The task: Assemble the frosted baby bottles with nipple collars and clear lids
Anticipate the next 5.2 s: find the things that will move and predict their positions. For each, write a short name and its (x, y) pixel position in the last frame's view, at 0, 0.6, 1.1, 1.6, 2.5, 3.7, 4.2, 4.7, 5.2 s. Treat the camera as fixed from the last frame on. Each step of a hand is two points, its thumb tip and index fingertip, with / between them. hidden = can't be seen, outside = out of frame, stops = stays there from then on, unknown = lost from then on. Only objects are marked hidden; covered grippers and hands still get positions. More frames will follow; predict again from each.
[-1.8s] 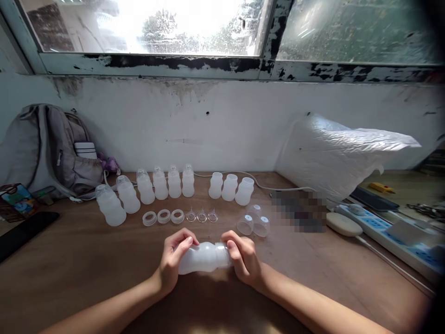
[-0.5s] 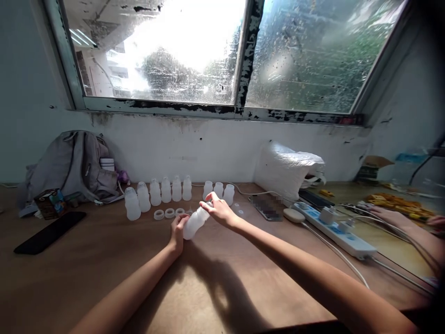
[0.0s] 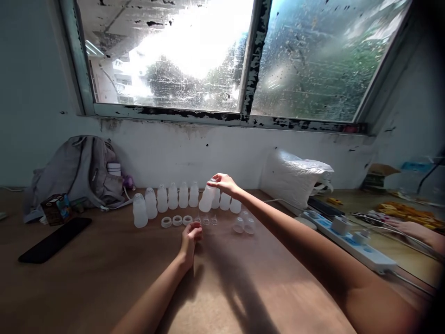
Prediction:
white screw collar ring: (188, 220) (188, 220) (188, 220) (188, 220) (188, 221) (201, 224) (203, 226) (204, 227) (212, 243)
clear silicone nipple: (213, 222) (213, 222) (213, 222) (213, 222) (215, 221) (205, 222) (204, 227) (205, 230) (210, 243)
left hand: (201, 229)/(201, 225) (200, 228)/(200, 224) (199, 228)/(200, 224) (202, 230)/(201, 225) (193, 226)/(194, 216) (199, 219)/(201, 220) (202, 223)/(205, 221) (205, 224)/(207, 221) (216, 246)/(215, 237)
right hand: (208, 183)/(211, 181) (203, 186)/(205, 183) (202, 187)/(205, 181) (212, 193)/(211, 189) (218, 229)/(210, 223) (217, 242)/(204, 228) (218, 243)/(206, 232) (218, 239)/(211, 229) (215, 244)/(214, 239)

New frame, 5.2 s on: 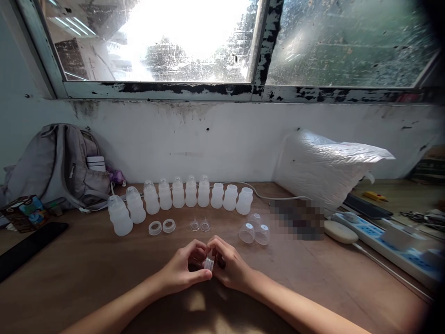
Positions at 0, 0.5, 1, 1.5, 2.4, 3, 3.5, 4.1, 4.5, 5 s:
frosted bottle body: (217, 196) (217, 196) (217, 196) (217, 196) (217, 196) (217, 196) (217, 196) (217, 197) (216, 219) (204, 234)
white screw collar ring: (209, 263) (212, 253) (217, 251) (214, 256) (197, 249) (194, 253) (188, 249) (185, 240) (191, 238) (201, 212)
clear silicone nipple: (207, 262) (209, 249) (213, 246) (209, 251) (202, 247) (203, 253) (196, 248) (183, 239) (188, 234) (199, 205)
left hand: (212, 275)/(212, 257) (204, 269)/(210, 252) (207, 279)/(215, 261) (207, 268)/(209, 263) (194, 238)/(198, 238) (200, 260)/(200, 248) (193, 254)/(197, 244) (190, 239)/(187, 233) (193, 239)/(191, 232) (202, 206)/(200, 206)
right hand: (213, 266)/(210, 260) (217, 254)/(219, 252) (217, 249)/(220, 245) (215, 257)/(219, 255) (209, 249)/(210, 253) (210, 252)/(213, 260) (211, 248)/(208, 248) (218, 192)/(219, 191) (213, 211)/(215, 198) (196, 239)/(193, 214)

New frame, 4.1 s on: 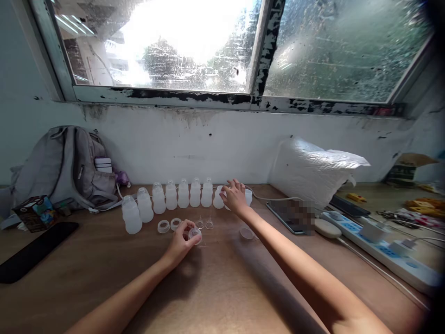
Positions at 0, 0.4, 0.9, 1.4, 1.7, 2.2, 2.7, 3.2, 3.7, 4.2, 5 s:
frosted bottle body: (219, 198) (221, 217) (213, 230) (215, 219) (219, 217) (223, 216) (223, 217) (223, 224) (227, 218) (238, 230) (214, 254)
white screw collar ring: (195, 236) (201, 233) (212, 210) (205, 209) (205, 212) (208, 211) (208, 211) (207, 221) (210, 214) (216, 215) (212, 221)
clear silicone nipple: (196, 234) (201, 230) (210, 205) hidden hidden hidden hidden hidden hidden hidden (212, 212)
left hand: (199, 235)/(196, 230) (203, 234)/(200, 228) (212, 205)/(210, 205) (208, 205)/(203, 208) (209, 206)/(201, 213) (212, 207)/(204, 210) (210, 204)/(204, 204) (208, 215)/(204, 218) (211, 210)/(206, 218) (216, 210)/(211, 210) (229, 224)/(223, 223)
right hand: (222, 193)/(223, 191) (221, 209)/(222, 198) (207, 234)/(202, 212) (207, 230)/(207, 214) (211, 228)/(209, 207) (216, 227)/(214, 204) (216, 232)/(218, 210) (220, 239)/(216, 218) (224, 234)/(218, 213) (226, 229)/(218, 222) (205, 255)/(203, 250)

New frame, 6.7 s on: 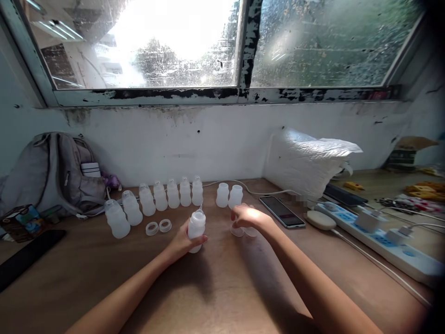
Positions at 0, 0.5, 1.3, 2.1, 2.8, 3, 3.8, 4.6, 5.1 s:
frosted bottle body: (196, 236) (196, 236) (203, 241) (198, 248) (190, 254) (190, 255) (191, 254) (199, 258) (206, 216)
white screw collar ring: (198, 218) (199, 220) (211, 223) (205, 228) (206, 241) (207, 243) (207, 238) (210, 239) (208, 200)
clear silicone nipple: (200, 212) (201, 213) (215, 216) (209, 221) (213, 237) (214, 240) (213, 232) (214, 224) hidden
clear dome lid: (238, 227) (209, 197) (215, 215) (209, 220) (213, 236) (214, 239) (213, 232) (215, 228) (210, 190)
left hand: (207, 237)/(202, 227) (207, 239)/(202, 233) (213, 247)/(211, 231) (210, 248)/(207, 241) (200, 259)/(203, 257) (200, 262)/(204, 257) (206, 254)/(208, 249) (212, 251)/(209, 239) (193, 232)/(183, 216)
right hand: (237, 227)/(233, 222) (215, 193)/(210, 189) (209, 201)/(219, 211) (206, 207)/(215, 218) (216, 223)/(212, 236) (217, 229)/(211, 239) (218, 221)/(213, 232) (213, 215)/(214, 226) (206, 188)/(209, 181)

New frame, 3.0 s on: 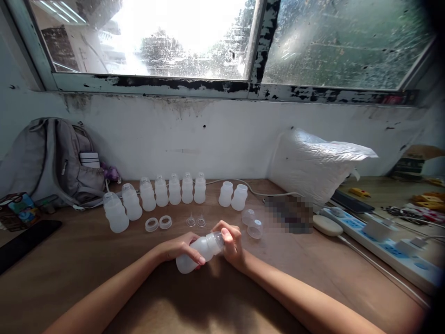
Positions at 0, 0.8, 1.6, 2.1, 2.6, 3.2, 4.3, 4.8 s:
frosted bottle body: (193, 256) (196, 254) (203, 246) (213, 210) (211, 193) stops
white screw collar ring: (212, 244) (212, 238) (214, 230) (215, 194) (211, 182) stops
white screw collar ring: (165, 223) (165, 223) (165, 223) (165, 223) (165, 223) (167, 222) (189, 235) (189, 237)
clear silicone nipple: (218, 241) (218, 232) (217, 221) hidden hidden hidden (213, 177) (213, 177)
clear silicone nipple: (201, 221) (201, 221) (201, 221) (201, 221) (201, 221) (201, 221) (202, 231) (201, 229)
clear dome lid: (219, 240) (218, 233) (220, 226) (218, 187) (212, 178) stops
left hand: (203, 264)/(207, 258) (209, 256)/(211, 249) (216, 253)/(213, 239) (196, 231)/(185, 214) (163, 224)/(161, 215) (170, 226)/(165, 224) (193, 241)/(191, 230) (196, 244)/(194, 233)
right hand: (223, 229)/(215, 240) (223, 221)/(217, 232) (219, 214)/(218, 226) (212, 185)/(215, 178) (209, 178)/(213, 174) (210, 177)/(213, 172) (205, 230)/(202, 223) (204, 229)/(202, 222)

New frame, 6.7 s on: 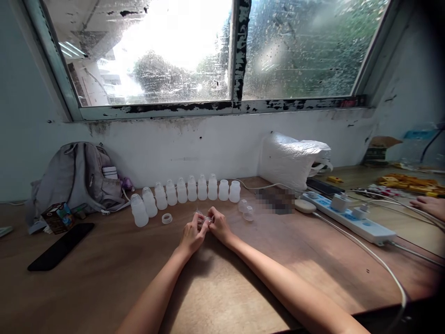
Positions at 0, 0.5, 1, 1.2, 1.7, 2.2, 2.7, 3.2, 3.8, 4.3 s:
frosted bottle body: (223, 190) (223, 190) (223, 190) (222, 191) (209, 215) (207, 220) (209, 216) (211, 222) (209, 228) (208, 222)
white screw collar ring: (206, 220) (196, 216) (198, 224) (199, 227) (195, 215) stops
clear silicone nipple: (207, 219) (201, 217) (198, 218) (199, 223) (192, 215) (191, 213) hidden hidden (190, 212) (191, 209)
left hand: (208, 221)/(206, 221) (201, 218)/(196, 209) (201, 223)/(199, 220) (205, 226)/(200, 224) (192, 210)/(192, 212) (192, 209)/(191, 210) (189, 208)/(191, 211) (193, 211)/(194, 209) (192, 209)/(192, 205) (190, 206)/(198, 209)
right hand: (209, 220)/(208, 219) (211, 224)/(203, 211) (224, 193)/(227, 182) (223, 188)/(224, 187) (208, 223)/(209, 210) (213, 227)/(209, 211) (210, 220)/(212, 211) (209, 220)/(212, 222) (208, 217)/(203, 234) (205, 231)/(209, 222)

